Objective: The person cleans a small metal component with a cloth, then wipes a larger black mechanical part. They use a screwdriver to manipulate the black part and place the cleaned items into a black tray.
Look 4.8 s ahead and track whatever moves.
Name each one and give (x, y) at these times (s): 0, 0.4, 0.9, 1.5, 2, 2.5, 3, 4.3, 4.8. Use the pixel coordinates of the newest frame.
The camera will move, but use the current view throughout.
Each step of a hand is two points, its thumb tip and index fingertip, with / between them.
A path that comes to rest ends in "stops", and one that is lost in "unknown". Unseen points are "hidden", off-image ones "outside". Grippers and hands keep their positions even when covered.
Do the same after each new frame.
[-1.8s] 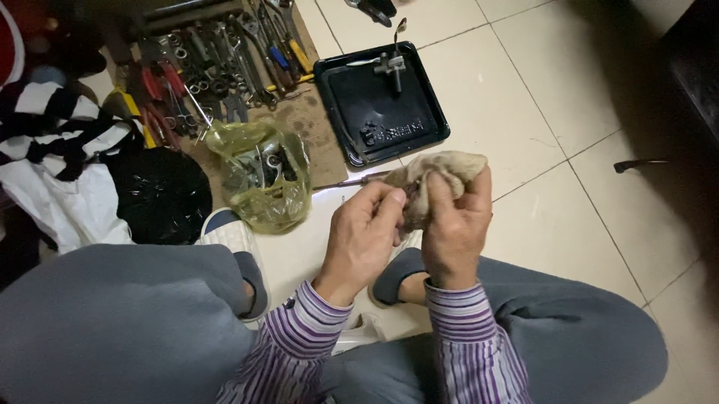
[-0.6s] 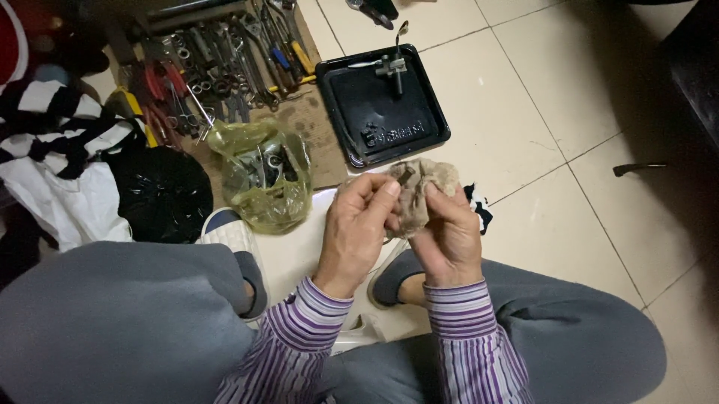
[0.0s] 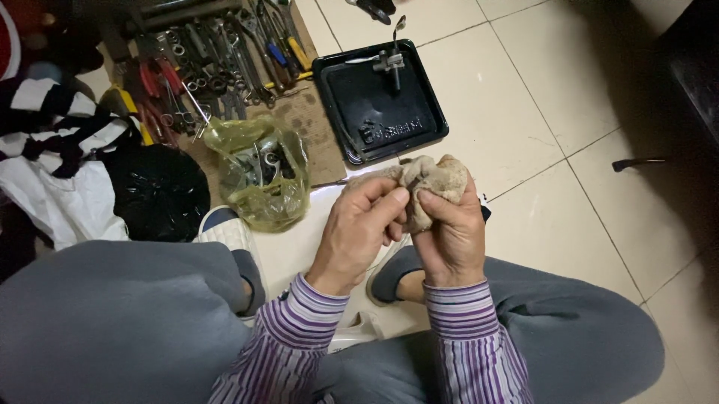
left hand: (402, 191)/(410, 196) (398, 191)/(405, 205) (405, 197)/(410, 198) (398, 186)/(407, 203) (402, 191)/(414, 204) (403, 190)/(413, 204) (401, 190)/(411, 201) (411, 200)/(414, 214) (409, 201)/(417, 215)
right hand: (417, 190)/(435, 169) (415, 197)/(429, 173) (414, 189)/(435, 169) (439, 184)/(435, 163) (418, 179)/(427, 166) (414, 188)/(432, 169) (410, 188)/(424, 172) (423, 193)/(423, 169) (423, 195)/(423, 172)

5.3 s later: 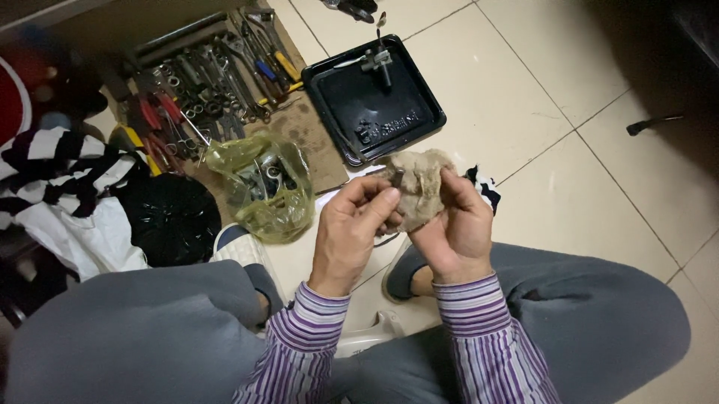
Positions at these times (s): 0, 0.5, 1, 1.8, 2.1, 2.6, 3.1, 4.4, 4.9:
dirty beige rag: (418, 186) (412, 183) (420, 178) (424, 191) (410, 170) (418, 189) (419, 190) (417, 201) (416, 201)
left hand: (394, 193)/(395, 189) (391, 188)/(382, 185) (400, 197)/(397, 190) (406, 202)/(408, 194) (403, 199)/(402, 188) (409, 195)/(403, 183) (408, 195)/(401, 184) (390, 194)/(389, 177) (398, 197)/(396, 183)
right hand: (445, 174)/(428, 154) (426, 189)/(411, 166) (411, 191)/(408, 173) (426, 185)/(415, 171) (407, 188)/(400, 168) (398, 200)/(404, 194) (398, 194)/(403, 189) (428, 180)/(418, 173) (425, 184)/(419, 178)

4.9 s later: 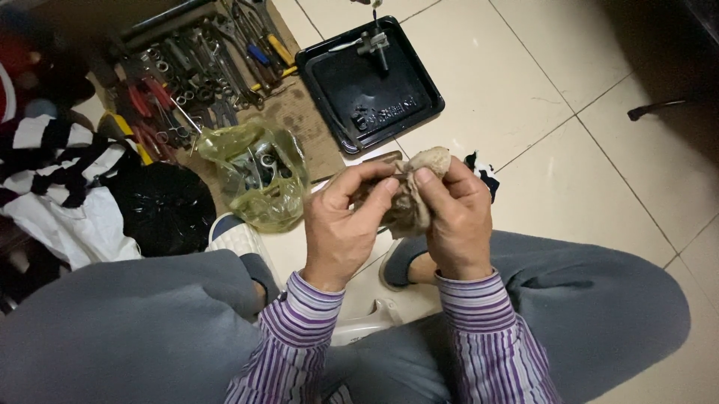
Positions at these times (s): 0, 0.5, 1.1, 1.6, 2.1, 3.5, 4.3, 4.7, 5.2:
dirty beige rag: (413, 189) (417, 174) (426, 170) (429, 188) (431, 166) (424, 169) (420, 185) (415, 176) (419, 173)
small metal component: (400, 177) (399, 169) (405, 171) (410, 178) (420, 172) (415, 174) (406, 168) stops
left hand: (395, 184)/(393, 170) (387, 177)/(385, 166) (386, 175)/(391, 174) (396, 182)/(404, 184) (409, 187)/(411, 183) (401, 185)/(405, 189) (393, 181)/(399, 182) (395, 183)/(401, 191) (402, 187)/(406, 189)
right hand: (422, 170)/(416, 165) (422, 167)/(418, 153) (432, 166)/(427, 152) (451, 158)/(434, 152) (421, 173)/(420, 159) (407, 176)/(405, 164) (426, 172)/(409, 170) (401, 181)/(398, 177) (410, 176)/(405, 171)

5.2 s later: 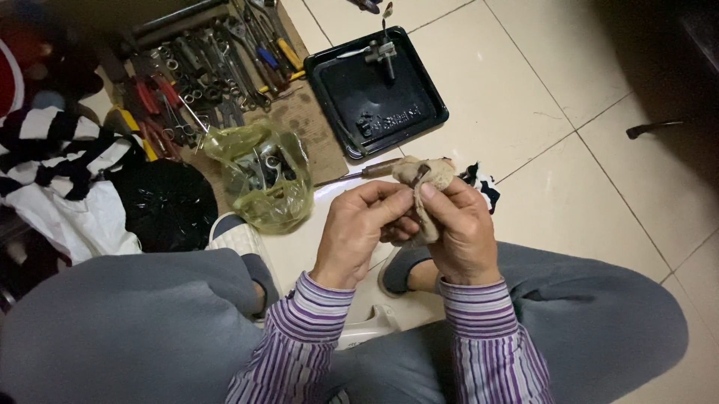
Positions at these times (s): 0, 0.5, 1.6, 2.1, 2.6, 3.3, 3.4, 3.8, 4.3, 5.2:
dirty beige rag: (429, 180) (436, 181) (426, 180) (416, 186) (413, 201) (424, 196) (412, 185) (401, 221) (404, 224) (404, 241)
small metal component: (419, 175) (424, 185) (407, 195) hidden hidden hidden hidden hidden hidden hidden
left hand: (411, 193)/(413, 195) (413, 196)/(418, 204) (404, 192)/(412, 200) (398, 196)/(404, 202) (396, 195)/(402, 200) (395, 185)/(402, 194) (393, 186)/(400, 194) (399, 196)/(403, 200) (399, 194)/(398, 202) (404, 200)/(397, 210)
right hand: (420, 182)/(415, 177) (421, 185)/(421, 187) (423, 188)/(420, 169) (419, 195)/(415, 184) (415, 203)/(415, 192) (419, 195)/(446, 156) (413, 197)/(409, 182) (402, 206)/(396, 190) (408, 208)/(403, 197) (411, 209)/(400, 206)

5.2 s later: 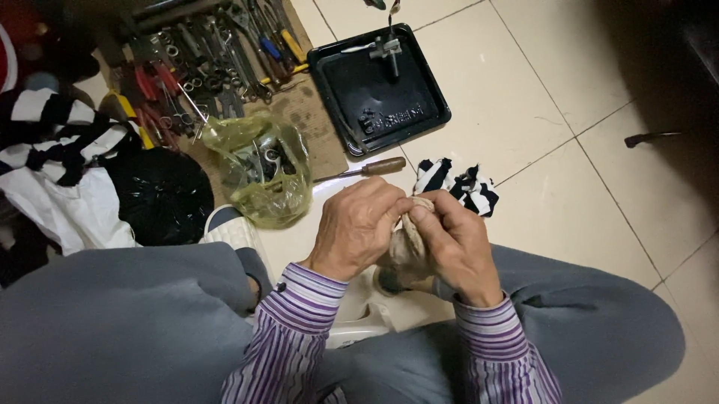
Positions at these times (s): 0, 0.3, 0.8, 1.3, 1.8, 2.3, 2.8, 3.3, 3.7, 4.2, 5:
dirty beige rag: (408, 241) (403, 230) (405, 257) (409, 246) (405, 235) (418, 237) (410, 229) (426, 233) (422, 242) (421, 234) (421, 242)
small metal component: hidden hidden hidden hidden (409, 188) (434, 193) hidden hidden hidden hidden hidden
left hand: (411, 200)/(403, 210) (403, 197)/(397, 228) (412, 202)/(397, 221) (397, 196)/(393, 221) (405, 184)/(413, 207) (426, 197)/(431, 216) (427, 192)/(421, 217) (419, 202)/(426, 209) (420, 208)/(429, 215) (423, 200)/(430, 213) (423, 206)/(436, 214)
right hand: (417, 209)/(405, 206) (403, 214)/(403, 210) (420, 208)/(405, 215) (420, 196)/(404, 203) (424, 191)/(407, 191) (432, 201)/(426, 195) (416, 210)/(413, 202) (437, 202)/(427, 193) (424, 211)/(417, 208) (429, 207)/(430, 195) (420, 219)/(419, 200)

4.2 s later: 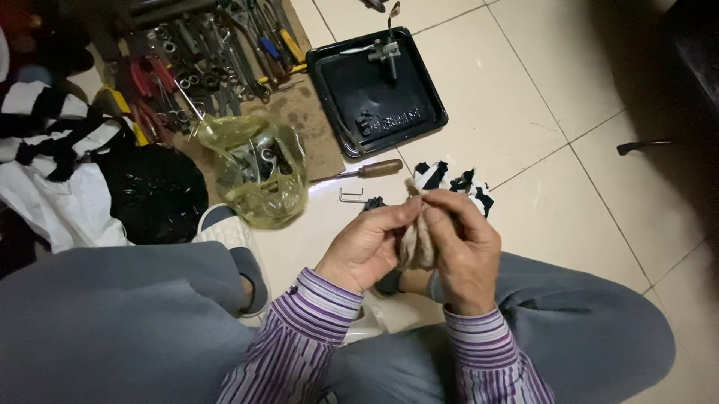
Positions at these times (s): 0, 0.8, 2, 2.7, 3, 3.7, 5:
dirty beige rag: (417, 236) (417, 243) (421, 245) (418, 245) (432, 234) (422, 242) (422, 254)
left hand: (420, 202)/(426, 215) (419, 208)/(432, 216) (420, 208)/(431, 214) (422, 213)/(429, 224) (427, 206)/(431, 219) (432, 197)/(440, 215) (436, 212)/(437, 230)
right hand: (425, 209)/(427, 197) (417, 221)/(416, 201) (426, 221)/(428, 209) (423, 224)/(418, 211) (428, 219)/(433, 210) (423, 223)/(429, 208) (427, 226)/(422, 216)

